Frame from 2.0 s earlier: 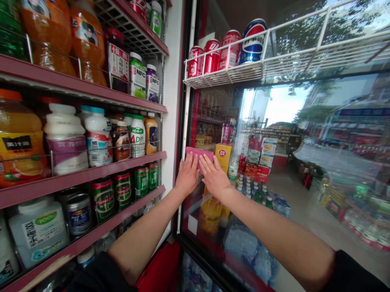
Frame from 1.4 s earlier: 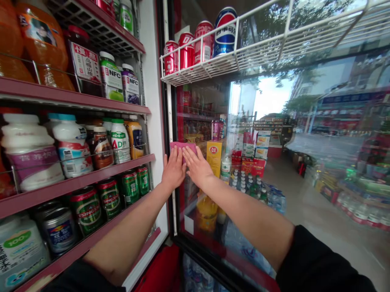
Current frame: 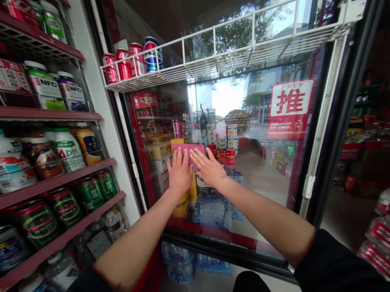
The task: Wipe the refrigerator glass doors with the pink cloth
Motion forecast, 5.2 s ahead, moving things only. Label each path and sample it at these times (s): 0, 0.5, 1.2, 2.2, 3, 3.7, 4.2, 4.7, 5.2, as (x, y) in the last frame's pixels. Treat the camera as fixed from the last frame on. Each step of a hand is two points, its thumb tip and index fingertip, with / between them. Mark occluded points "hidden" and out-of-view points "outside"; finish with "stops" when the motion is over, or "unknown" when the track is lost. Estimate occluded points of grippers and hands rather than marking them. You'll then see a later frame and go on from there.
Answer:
pink cloth: (189, 153) (194, 153) (179, 152) (229, 153) (278, 153) (273, 166) (238, 165) (200, 164) (201, 166)
left hand: (190, 166)/(186, 150) (195, 166)/(190, 149) (183, 165)/(176, 149) (233, 166)/(228, 148) (277, 168)/(276, 147) (269, 185)/(271, 163) (239, 183)/(236, 164) (200, 177)/(198, 163) (207, 180)/(198, 162)
right hand: (196, 170)/(188, 154) (200, 167)/(192, 154) (185, 169)/(179, 153) (237, 173)/(231, 152) (285, 171)/(281, 152) (273, 189)/(273, 167) (243, 186)/(238, 168) (207, 184)/(200, 169) (212, 183)/(202, 168)

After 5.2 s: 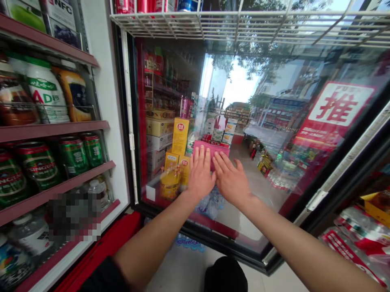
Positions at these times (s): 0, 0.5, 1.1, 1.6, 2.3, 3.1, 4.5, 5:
pink cloth: (211, 154) (208, 155) (176, 148) (150, 144) (149, 148) (189, 162) (204, 161) (235, 169)
left hand: (213, 170)/(208, 149) (210, 169)/(205, 150) (180, 162)/(173, 144) (157, 156)/(148, 140) (158, 158)/(146, 143) (194, 175)/(187, 157) (208, 174)/(205, 157) (234, 183)/(239, 167)
right hand: (218, 175)/(211, 157) (213, 176)/(206, 160) (184, 168)/(176, 153) (158, 160)/(150, 149) (159, 162)/(150, 151) (201, 181)/(190, 168) (214, 185)/(205, 170) (243, 198)/(236, 179)

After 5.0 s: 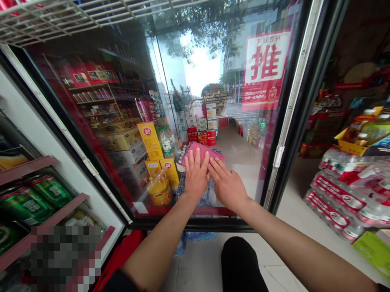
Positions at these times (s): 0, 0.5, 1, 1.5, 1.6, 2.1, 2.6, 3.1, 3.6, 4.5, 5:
pink cloth: (204, 157) (171, 160) (186, 155) (219, 158) (227, 159) (205, 155) (218, 153) (255, 149) (232, 154) (257, 145) (240, 163)
left hand: (209, 170)/(206, 153) (181, 170)/(169, 153) (200, 163)/(186, 147) (231, 172)/(232, 155) (237, 174)/(241, 157) (207, 166)/(212, 151) (206, 169)/(207, 150) (226, 177)/(228, 157) (217, 179)/(216, 159) (226, 180)/(224, 160) (221, 184)/(215, 164)
right hand: (218, 182)/(207, 166) (186, 189)/(178, 176) (209, 195)/(209, 200) (207, 212)/(206, 216) (203, 214)/(202, 218) (212, 178)/(205, 176) (206, 165)/(197, 157) (239, 157)/(242, 140) (222, 165)/(220, 149) (236, 152)/(251, 135) (223, 167)/(236, 154)

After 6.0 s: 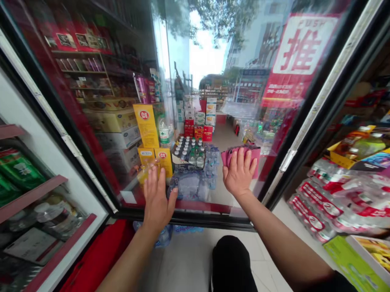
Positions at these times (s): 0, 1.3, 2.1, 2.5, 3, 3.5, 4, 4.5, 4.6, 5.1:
pink cloth: (241, 162) (210, 156) (138, 164) (163, 155) (119, 157) (113, 166) (89, 133) (101, 156) (104, 158) (116, 175)
right hand: (223, 167)/(230, 152) (198, 164)/(198, 149) (137, 176)/(120, 168) (158, 169)/(144, 156) (119, 172)/(96, 162) (112, 180)/(95, 175) (84, 149)/(66, 134) (94, 170)/(80, 155) (97, 173)/(84, 159) (115, 188)/(101, 184)

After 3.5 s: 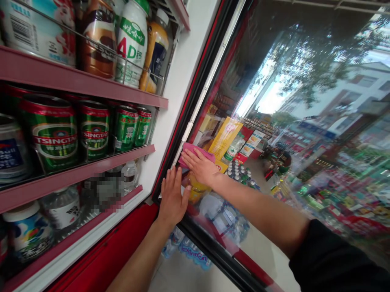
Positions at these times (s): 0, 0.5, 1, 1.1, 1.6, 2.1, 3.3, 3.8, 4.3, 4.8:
pink cloth: (197, 158) (211, 126) (200, 146) (199, 149) (193, 167) (191, 167) (196, 176) (218, 191) (246, 212) (203, 175)
right hand: (190, 170)/(181, 157) (198, 136)/(196, 118) (187, 154)/(187, 138) (186, 158)/(185, 141) (187, 178)/(178, 167) (184, 178)/(178, 163) (187, 189)/(178, 176) (212, 202)/(204, 187) (238, 221)/(230, 204) (197, 184)/(190, 171)

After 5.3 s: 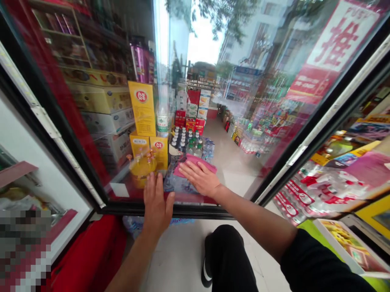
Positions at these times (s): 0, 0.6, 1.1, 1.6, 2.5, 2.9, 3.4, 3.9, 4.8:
pink cloth: (195, 169) (201, 162) (188, 163) (239, 168) (280, 132) (260, 153) (279, 113) (232, 113) (238, 115)
left hand: (172, 192)/(159, 173) (180, 188)/(166, 168) (182, 182)/(165, 165) (217, 183)/(207, 163) (250, 170)/(250, 147) (266, 179)/(275, 153) (254, 131)/(253, 99) (200, 135)/(189, 108) (151, 138)/(127, 111)
right hand: (192, 179)/(178, 169) (188, 170)/(190, 156) (182, 173)/(174, 160) (226, 175)/(231, 162) (256, 136)/(277, 118) (245, 154)/(255, 142) (255, 123)/(271, 98) (212, 119)/(227, 93) (216, 128)/(223, 104)

